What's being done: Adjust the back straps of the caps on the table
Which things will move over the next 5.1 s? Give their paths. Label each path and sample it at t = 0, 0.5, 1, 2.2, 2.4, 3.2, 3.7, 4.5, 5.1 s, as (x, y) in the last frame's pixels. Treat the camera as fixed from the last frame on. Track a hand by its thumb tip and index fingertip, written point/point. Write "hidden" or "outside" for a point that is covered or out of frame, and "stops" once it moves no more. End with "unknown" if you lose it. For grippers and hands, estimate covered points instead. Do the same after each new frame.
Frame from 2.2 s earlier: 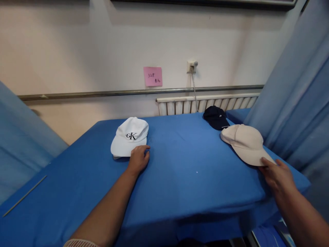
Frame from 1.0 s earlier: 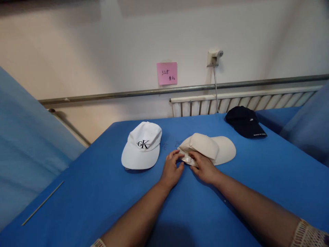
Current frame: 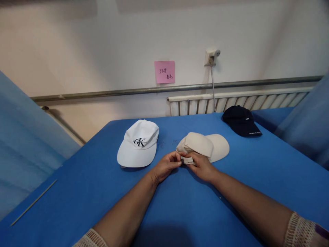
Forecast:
beige baseball cap: (201, 145) (202, 145) (202, 146) (197, 148) (198, 152) (209, 123) (190, 135) (160, 134) (140, 133)
left hand: (183, 164)/(180, 162) (188, 166)/(189, 159) (184, 157)/(182, 158) (167, 149)/(163, 145) (169, 150)/(164, 143) (170, 148)/(166, 143) (186, 155)/(185, 154) unknown
right hand: (188, 164)/(183, 161) (189, 164)/(186, 157) (185, 165)/(183, 159) (197, 166)/(195, 155) (227, 139)/(231, 133) (211, 146)/(213, 143) (196, 157)/(197, 153) (242, 135)/(248, 132) (250, 134)/(256, 132)

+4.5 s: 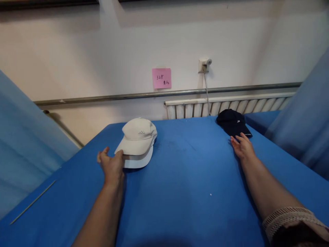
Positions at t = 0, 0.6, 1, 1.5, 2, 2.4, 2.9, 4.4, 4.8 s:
beige baseball cap: (156, 137) (138, 136) stops
dark navy baseball cap: (232, 123) (234, 123) (197, 153) (201, 150) (204, 150) (203, 148) (200, 150) (196, 154) (197, 153)
right hand: (235, 137)/(240, 134) (242, 136)/(247, 134) (221, 141)/(218, 138) (205, 169)/(198, 171) (195, 159)/(193, 161) (194, 159)/(192, 163) (193, 174)/(190, 165) (189, 172)/(190, 174) (191, 169)/(188, 171)

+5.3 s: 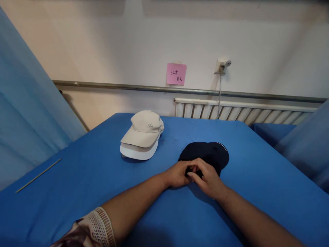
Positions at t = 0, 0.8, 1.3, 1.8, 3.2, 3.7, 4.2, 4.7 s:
dark navy baseball cap: (204, 153) (201, 151) (201, 156) (204, 134) (145, 113) (143, 119) (146, 123) (146, 123)
left hand: (195, 180)/(197, 175) (169, 147)/(168, 141) (176, 152)/(180, 147) (176, 145)/(172, 140) (134, 128)/(134, 124) (130, 134)/(127, 132) (122, 138)/(119, 135) (183, 164)/(185, 164)
right hand: (191, 174)/(188, 169) (202, 165)/(200, 158) (222, 146)/(222, 150) (227, 146)/(224, 142) (196, 162)/(193, 160) (194, 165)/(191, 163) (195, 164)/(192, 163) (191, 167)/(190, 164)

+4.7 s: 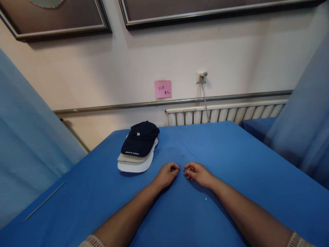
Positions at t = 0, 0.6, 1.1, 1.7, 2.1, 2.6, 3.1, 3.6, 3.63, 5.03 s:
left hand: (178, 171)/(180, 171) (186, 161)/(186, 164) (169, 122)/(175, 138) (161, 124)/(166, 138) (165, 125)/(168, 138) (172, 143)/(174, 149) (156, 158)/(154, 156) (150, 156)/(149, 158) (150, 155)/(148, 158) unknown
right hand: (185, 172)/(185, 170) (190, 157)/(190, 161) (236, 116)/(215, 132) (221, 118)/(214, 133) (217, 118)/(211, 134) (195, 136)/(194, 146) (195, 169)/(191, 169) (196, 169)/(191, 170) (196, 169)/(191, 170) (209, 150)/(207, 149)

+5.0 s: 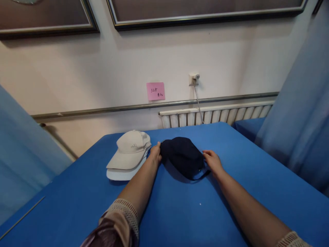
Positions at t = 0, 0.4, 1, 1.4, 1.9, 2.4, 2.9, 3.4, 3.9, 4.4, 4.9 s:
dark navy baseball cap: hidden (184, 154) (176, 153) (179, 154) (175, 152) (171, 152) (170, 153) (169, 155) (168, 156) stops
right hand: (203, 153)/(202, 152) (199, 160)/(197, 154) (193, 167)/(195, 165) (193, 166)/(195, 166) (191, 168)/(184, 164) (189, 168)/(184, 163) (186, 172)/(183, 167) (189, 175)/(186, 174) (187, 167)/(187, 166) (185, 168)/(186, 168) (182, 172)/(184, 171)

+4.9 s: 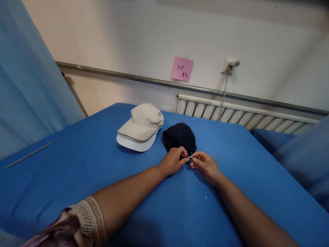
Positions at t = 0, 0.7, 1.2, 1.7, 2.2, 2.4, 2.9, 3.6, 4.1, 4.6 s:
left hand: (188, 160)/(187, 158) (192, 162)/(192, 158) (188, 160)/(190, 157) (187, 160)/(189, 157) (189, 156)/(191, 153) (188, 156)/(189, 151) (187, 154)/(188, 150) (189, 157)/(191, 151) stops
right hand: (193, 158)/(193, 158) (193, 157)/(195, 159) (195, 154)/(196, 157) (196, 152)/(198, 156) (195, 153)/(191, 154) (199, 151)/(199, 149) (197, 154)/(196, 148) (194, 155)/(195, 151) stops

